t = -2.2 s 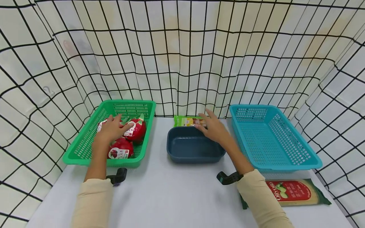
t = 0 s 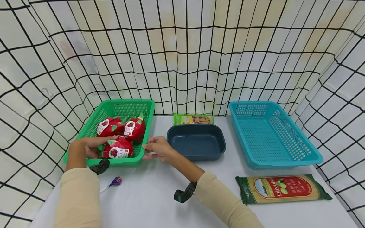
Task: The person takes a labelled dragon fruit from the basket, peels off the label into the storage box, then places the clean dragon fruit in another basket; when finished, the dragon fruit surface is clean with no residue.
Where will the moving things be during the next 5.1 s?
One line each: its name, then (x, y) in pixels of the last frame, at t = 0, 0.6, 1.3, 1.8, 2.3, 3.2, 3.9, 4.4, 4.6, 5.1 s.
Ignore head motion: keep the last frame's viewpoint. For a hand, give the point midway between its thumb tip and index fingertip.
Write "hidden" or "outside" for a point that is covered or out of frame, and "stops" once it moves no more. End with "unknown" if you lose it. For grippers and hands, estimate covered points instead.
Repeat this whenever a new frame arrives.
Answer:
red dragon fruit: (117, 149) (120, 149) (118, 149) (112, 147) (112, 134) (140, 148) (175, 178) (185, 175) (187, 173) (187, 173)
white and red fruit label: (119, 153) (121, 153) (121, 153) (116, 151) (117, 140) (145, 159) (181, 191) (195, 179) (198, 176) (198, 176)
left hand: (104, 140) (109, 140) (107, 138) (98, 132) (100, 121) (132, 134) (166, 166) (170, 163) stops
right hand: (137, 145) (137, 144) (137, 145) (137, 145) (137, 145) (161, 139) (178, 148) (183, 158) (185, 159) (188, 163)

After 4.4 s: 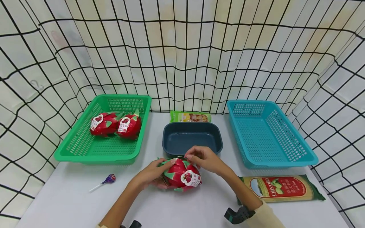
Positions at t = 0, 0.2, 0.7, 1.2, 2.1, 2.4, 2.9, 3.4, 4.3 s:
left hand: (167, 161) (166, 162) (167, 161) (172, 162) (174, 163) stops
right hand: (180, 157) (182, 158) (185, 162) (183, 169) (184, 170) (183, 170) (184, 170) (186, 171) (187, 174)

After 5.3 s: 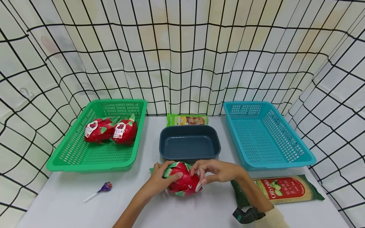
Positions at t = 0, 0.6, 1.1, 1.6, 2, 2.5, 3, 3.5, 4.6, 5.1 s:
white and red fruit label: (200, 184) (210, 191) (198, 158) (185, 141) (180, 138) (174, 143) (173, 146) stops
right hand: (195, 182) (199, 180) (191, 151) (180, 137) (174, 136) (170, 141) (169, 144) (170, 144) (169, 147) (169, 147)

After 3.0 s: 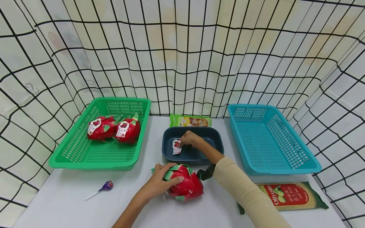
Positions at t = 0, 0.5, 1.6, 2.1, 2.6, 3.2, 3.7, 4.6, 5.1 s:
red dragon fruit: (184, 182) (183, 182) (183, 183) (183, 183) (183, 183) (182, 185) (180, 194) (192, 186) (210, 176)
left hand: (172, 172) (172, 173) (173, 172) (169, 172) (168, 172) (167, 171) (168, 177) (175, 166) (195, 160)
right hand: (172, 145) (172, 145) (171, 147) (172, 148) (177, 143) (193, 136) (235, 125) (292, 140) (291, 141)

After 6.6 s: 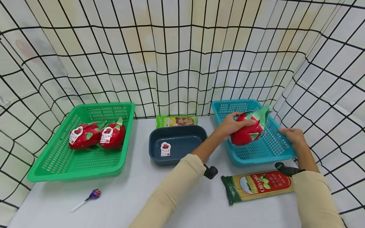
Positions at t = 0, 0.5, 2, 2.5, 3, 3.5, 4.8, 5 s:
red dragon fruit: (248, 128) (250, 143) (250, 148) (250, 148) (250, 148) (249, 148) stops
left hand: (239, 119) (247, 136) (248, 141) (248, 141) (248, 141) (248, 139) (226, 133) (216, 130)
right hand: (271, 132) (272, 131) (271, 131) (271, 131) (271, 131) (271, 131) (266, 117) (253, 111)

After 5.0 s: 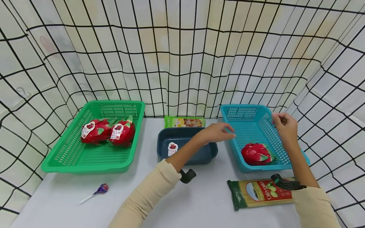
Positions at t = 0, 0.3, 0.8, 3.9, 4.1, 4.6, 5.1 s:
red dragon fruit: (96, 132) (96, 132) (96, 132) (95, 139) (95, 139) (93, 133) (94, 123)
left hand: (226, 134) (199, 120) (140, 102) (89, 127) (88, 128) (85, 122) (83, 115)
right hand: (264, 116) (237, 113) (175, 124) (126, 150) stops

